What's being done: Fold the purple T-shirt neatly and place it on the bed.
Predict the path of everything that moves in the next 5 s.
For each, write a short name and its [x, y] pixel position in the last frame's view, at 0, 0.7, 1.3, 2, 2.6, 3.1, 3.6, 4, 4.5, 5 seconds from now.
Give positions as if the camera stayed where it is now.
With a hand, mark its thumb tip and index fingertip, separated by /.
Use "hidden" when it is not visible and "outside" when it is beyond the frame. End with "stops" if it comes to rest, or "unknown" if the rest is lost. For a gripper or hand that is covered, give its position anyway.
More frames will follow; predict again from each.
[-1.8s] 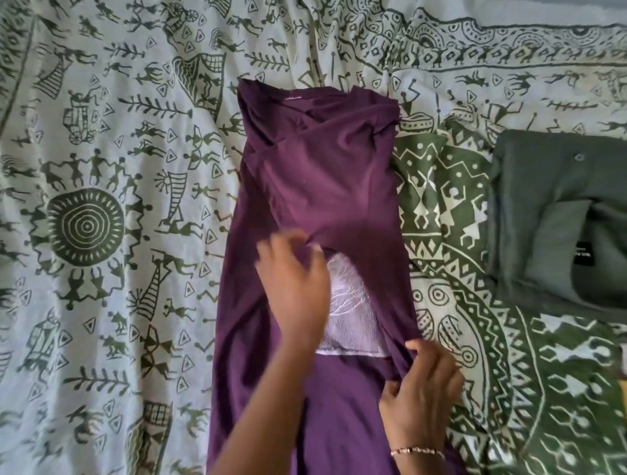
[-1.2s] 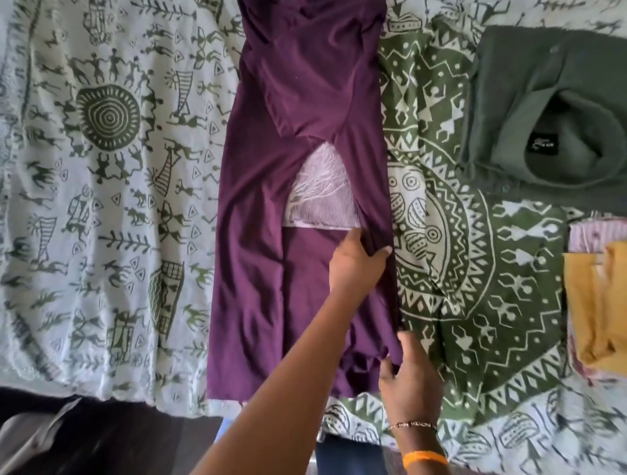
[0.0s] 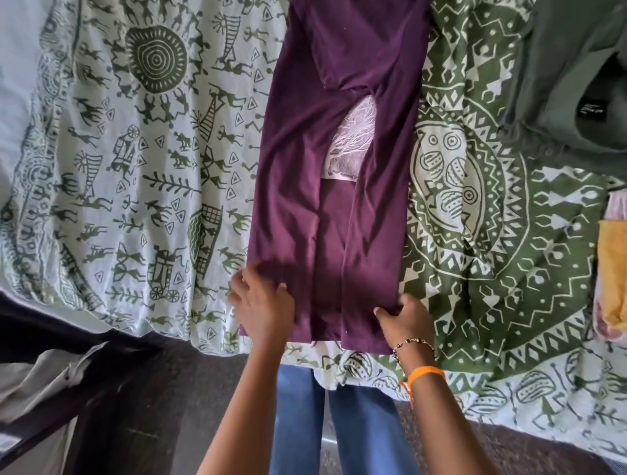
purple T-shirt: [335, 162] [347, 100] [349, 90] [353, 81] [342, 132] [340, 148] [341, 149] [338, 150] [338, 148] [337, 144]
left hand: [279, 286]/[257, 268] [260, 120]/[275, 121] [322, 63]/[326, 42] outside [264, 137]/[271, 144] [289, 194]/[286, 174] [280, 119]/[279, 134] [287, 146]/[282, 170] [281, 211]/[270, 209] [281, 125]/[273, 138]
right hand: [376, 306]/[385, 307] [430, 123]/[432, 118] [397, 37]/[396, 21] outside [397, 169]/[396, 163] [401, 196]/[408, 168] [332, 226]/[325, 219] [366, 177]/[373, 166] [333, 165]/[330, 160] [269, 192]/[279, 181]

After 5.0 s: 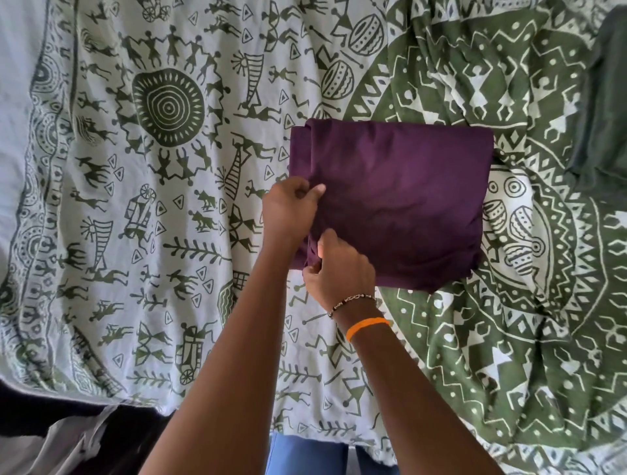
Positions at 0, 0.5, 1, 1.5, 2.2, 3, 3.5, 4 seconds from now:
purple T-shirt: [390, 203] [383, 200] [383, 202] [422, 197] outside outside outside outside
left hand: [322, 182]/[313, 197] [305, 189]/[282, 186] [347, 212]/[338, 210] [385, 198]/[403, 198] outside outside outside outside
right hand: [310, 257]/[323, 245] [415, 227]/[422, 208] [430, 220]/[444, 212] [495, 197]/[489, 208] outside outside outside outside

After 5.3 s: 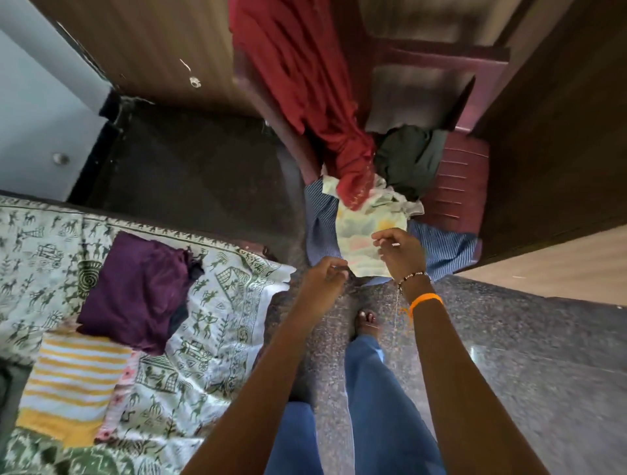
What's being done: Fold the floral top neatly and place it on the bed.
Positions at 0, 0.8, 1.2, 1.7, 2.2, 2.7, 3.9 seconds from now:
cream floral top: [367, 223] [383, 201] [381, 219] [375, 206] [240, 312] outside outside
left hand: [342, 274]/[347, 266] [378, 189]/[380, 185] [387, 219]/[391, 212] [385, 220]/[359, 200] [215, 438]/[213, 385] outside unknown
right hand: [385, 242]/[371, 240] [418, 175]/[426, 176] [425, 172]/[397, 183] [363, 226]/[369, 207] [204, 394]/[199, 415] outside unknown

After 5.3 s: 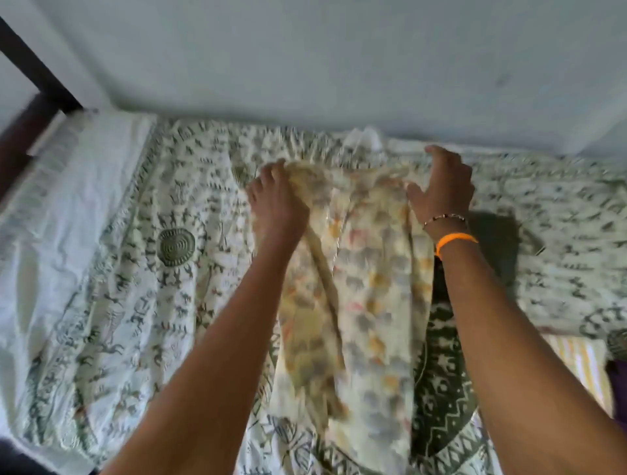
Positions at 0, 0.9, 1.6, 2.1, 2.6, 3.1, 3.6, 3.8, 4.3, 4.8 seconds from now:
cream floral top: [353, 299] [335, 308] [319, 311] [299, 307] [299, 297] [291, 280] [288, 282] [282, 278] [301, 291] [305, 302]
left hand: [288, 201]/[280, 168] [275, 342]/[280, 350] [216, 328]/[195, 325] [198, 335]/[205, 325] [219, 317]/[217, 312] [200, 271]/[202, 268] [187, 257]/[190, 258] [175, 240]/[179, 236] [245, 320]/[260, 295] [253, 347]/[238, 326]
right hand: [411, 186]/[426, 160] [324, 357]/[324, 351] [268, 377]/[259, 383] [277, 250]/[275, 249] [273, 209]/[270, 209] [268, 206]/[270, 195] [248, 225]/[251, 223] [237, 223]/[228, 223] [266, 204]/[276, 200] [307, 257]/[316, 241]

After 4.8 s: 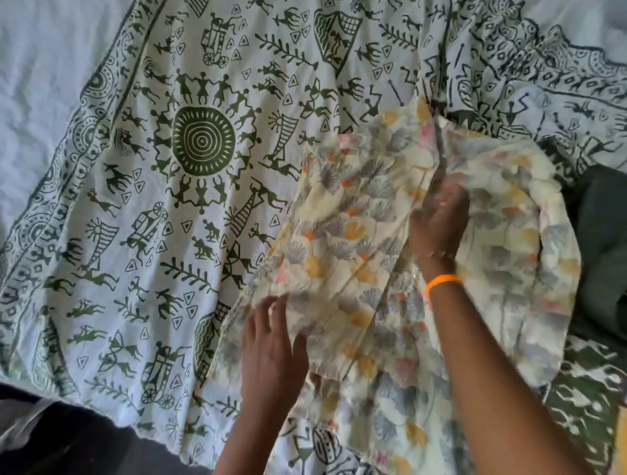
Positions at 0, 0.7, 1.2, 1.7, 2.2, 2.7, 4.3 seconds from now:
cream floral top: [397, 284] [400, 294] [408, 296] [385, 286] [410, 288] [427, 289] [414, 286]
left hand: [307, 332]/[288, 293] [421, 325]/[432, 290] [482, 201]/[498, 219] [565, 205]/[561, 159] [535, 172]/[529, 164] [508, 210]/[497, 197] [498, 170]/[506, 134]
right hand: [417, 211]/[440, 188] [551, 326]/[580, 319] [535, 336]/[527, 300] [534, 366]/[537, 367] [575, 379]/[585, 377] outside [464, 377]/[479, 342]

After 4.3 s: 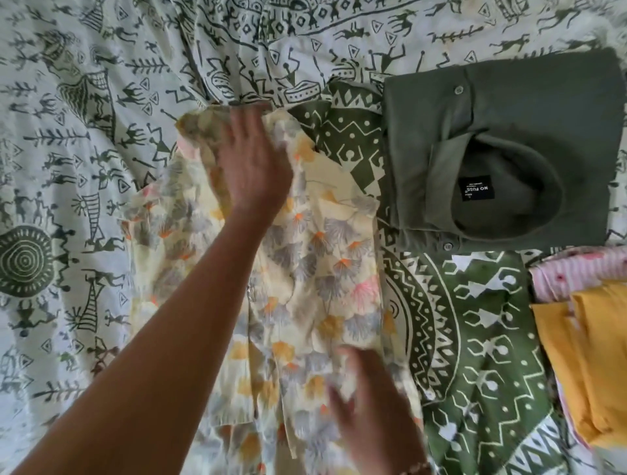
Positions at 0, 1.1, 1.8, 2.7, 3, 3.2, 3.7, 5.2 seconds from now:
cream floral top: [269, 294] [269, 294] [264, 297] [280, 291] [280, 291] [280, 291] [276, 290] [292, 291]
left hand: [278, 144]/[259, 107] [358, 261]/[362, 221] [288, 423]/[270, 387] [231, 348]/[218, 310] [163, 344]/[138, 323] [168, 373]/[146, 364] [167, 407]/[155, 406] [356, 311]/[365, 269]
right hand: [319, 372]/[334, 323] [366, 396]/[386, 391] [358, 445]/[382, 421] [207, 258]/[188, 217] [221, 203]/[210, 171] [175, 213]/[153, 188] [143, 200]/[151, 211] [378, 382]/[401, 371]

